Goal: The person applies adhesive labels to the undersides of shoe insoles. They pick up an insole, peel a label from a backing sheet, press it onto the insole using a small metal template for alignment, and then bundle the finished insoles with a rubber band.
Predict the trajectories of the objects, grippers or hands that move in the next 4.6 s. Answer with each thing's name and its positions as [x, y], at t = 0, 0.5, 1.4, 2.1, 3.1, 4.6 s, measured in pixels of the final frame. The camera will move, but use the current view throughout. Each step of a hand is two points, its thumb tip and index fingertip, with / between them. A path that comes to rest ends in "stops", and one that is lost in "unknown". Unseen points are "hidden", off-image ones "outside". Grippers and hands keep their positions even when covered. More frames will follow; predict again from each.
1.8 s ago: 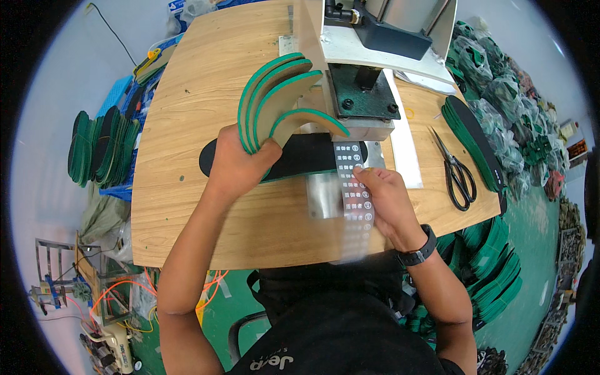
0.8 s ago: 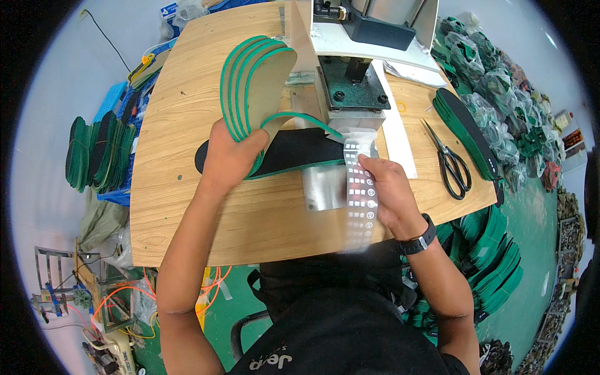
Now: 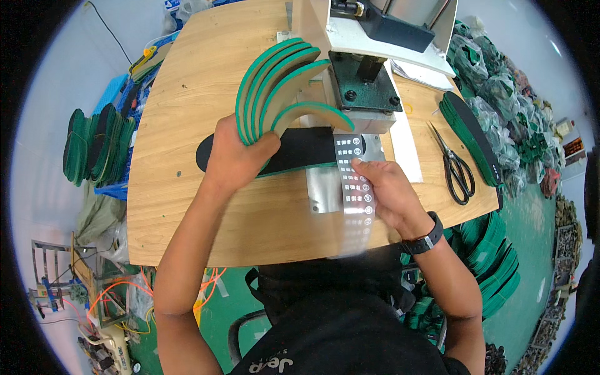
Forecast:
stack of green and black insoles: [279, 127] [283, 126] [301, 138] [271, 120] [298, 137] [271, 125]
left hand: [271, 136]/[268, 135] [275, 138]/[272, 132] [297, 162]/[293, 114] [265, 135]/[263, 125] [294, 157]/[296, 114] [266, 141]/[265, 122]

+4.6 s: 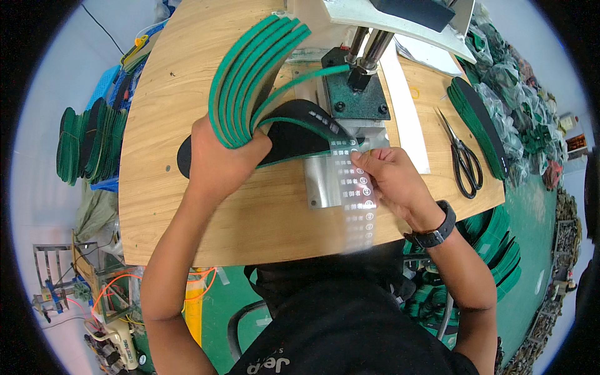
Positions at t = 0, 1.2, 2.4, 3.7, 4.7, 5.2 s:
stack of green and black insoles: [262, 112] [246, 110] [288, 121] [250, 105] [257, 99] [269, 117]
left hand: [257, 130]/[255, 109] [245, 133]/[240, 116] [278, 161]/[273, 94] [244, 132]/[239, 111] [251, 136]/[247, 111] [250, 151]/[244, 104]
right hand: [352, 152]/[354, 174] [355, 154]/[357, 173] [367, 158]/[363, 178] [352, 152]/[361, 177] [357, 159]/[359, 180] [373, 156]/[371, 170]

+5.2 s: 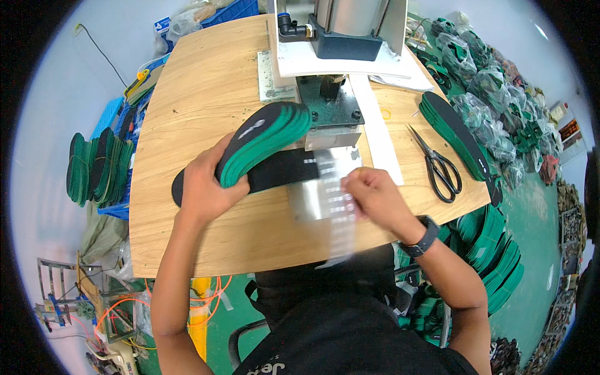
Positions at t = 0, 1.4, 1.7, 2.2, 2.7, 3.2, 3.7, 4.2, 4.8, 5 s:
stack of green and black insoles: [258, 148] [251, 181] [275, 239] [181, 202] [188, 218] [199, 314] outside [412, 346] [441, 286] [484, 298]
stack of green and black insoles: [455, 136] [474, 146] [406, 149] [211, 231] [208, 242] [221, 334] outside [400, 360] [421, 304] [473, 310]
yellow rubber band: hidden hidden hidden hidden [224, 173] [282, 275] [363, 374] [398, 355] [433, 329] [422, 334]
left hand: [243, 176]/[238, 137] [210, 227]/[205, 186] [204, 261]/[207, 227] [196, 311]/[112, 229] [210, 273]/[149, 204] [136, 259]/[142, 228] [353, 353]/[363, 348] [335, 303]/[327, 299] [387, 369]/[379, 373] [386, 363]/[387, 357]
right hand: [348, 176]/[348, 188] [468, 144]/[476, 131] [475, 232]/[426, 133] [251, 264]/[210, 169] [238, 250]/[199, 189] [272, 342]/[193, 286] outside [417, 361]/[449, 323] [417, 323]/[471, 263] [463, 329]/[509, 264]

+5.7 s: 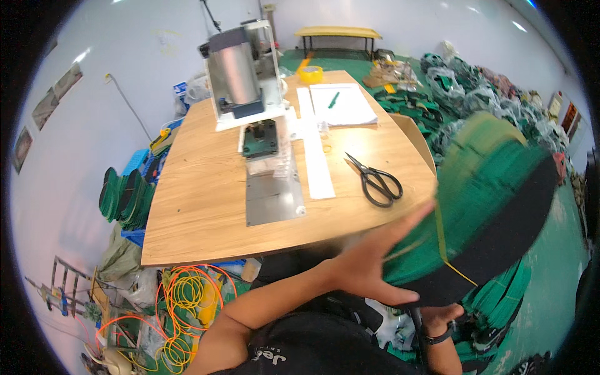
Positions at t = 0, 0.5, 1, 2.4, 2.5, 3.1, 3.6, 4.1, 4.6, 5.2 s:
stack of green and black insoles: [464, 197] [495, 76] hidden hidden hidden hidden hidden hidden hidden hidden
stack of green and black insoles: [487, 230] [491, 82] hidden hidden hidden hidden hidden hidden hidden hidden
rubber-banded bundle of green insoles: [130, 194] [130, 194] [130, 194] [130, 194] [130, 194] [144, 192] [120, 175] [159, 210] [153, 215] [151, 220]
left hand: [410, 300]/[427, 205] [205, 249]/[208, 235] [137, 247]/[135, 241] [162, 217]/[154, 210] [161, 217]/[154, 211] [150, 202]/[134, 198] [119, 202]/[103, 179] [146, 230]/[135, 210] [188, 257]/[157, 219] [179, 260]/[157, 221]
right hand: [458, 304]/[443, 260] [478, 88]/[512, 96] [394, 188]/[429, 144] [287, 237]/[284, 234] [288, 237]/[285, 235] [286, 241]/[286, 244] [288, 249]/[303, 224] [206, 247]/[212, 217] [178, 244]/[190, 214] [183, 239]/[188, 221]

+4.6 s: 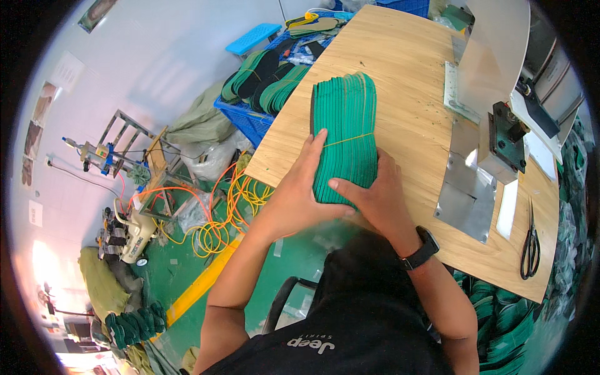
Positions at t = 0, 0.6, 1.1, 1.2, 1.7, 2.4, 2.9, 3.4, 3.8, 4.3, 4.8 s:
clear label backing strip: hidden hidden hidden hidden hidden hidden hidden [493, 186] [545, 207] [533, 192] [533, 192]
rubber-banded bundle of green insoles: [344, 139] [333, 144] [336, 144] [324, 137] [328, 141] [352, 77] stops
stack of green and black insoles: hidden hidden hidden [361, 136] [357, 129] [424, 194] [422, 225] [424, 235] [422, 234] [439, 251] [438, 211]
left hand: [347, 213]/[321, 132] [331, 210]/[316, 132] [345, 177]/[314, 114] [334, 179]/[310, 115] [332, 150]/[328, 108] [345, 81]/[352, 55] [379, 215]/[405, 179] [373, 228]/[408, 191] [370, 224]/[404, 191] [409, 249]/[436, 235] [396, 215]/[421, 171]
right hand: [338, 184]/[371, 149] [353, 184]/[364, 157] [350, 183]/[361, 145] [362, 188]/[369, 148] [354, 184]/[371, 165] [438, 244]/[453, 210] [492, 212]/[496, 208] [493, 167]/[494, 173] [549, 217]/[549, 223] [455, 261]/[448, 228] [461, 245]/[480, 203]

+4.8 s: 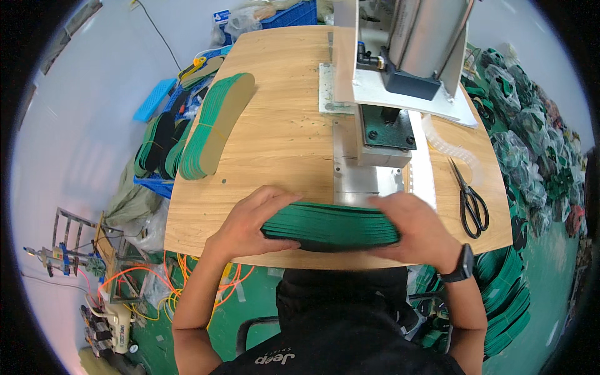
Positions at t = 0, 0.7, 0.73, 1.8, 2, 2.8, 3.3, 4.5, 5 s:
stack of green and black insoles: [330, 227] [338, 218] [338, 219] [330, 227] [328, 229] [333, 218] [331, 219] [328, 210] [325, 212]
left hand: [292, 244]/[299, 196] [295, 252]/[286, 208] [292, 253]/[284, 208] [281, 248]/[271, 203] [275, 253]/[264, 207] [280, 235]/[269, 186] [274, 254]/[272, 191] [269, 235]/[260, 171] [267, 245]/[268, 182]
right hand: [373, 246]/[374, 202] [374, 241]/[387, 201] [374, 243]/[388, 201] [376, 243]/[388, 195] [380, 248]/[386, 197] [394, 229]/[410, 192] [388, 248]/[403, 199] [384, 235]/[400, 190] [384, 235]/[400, 189]

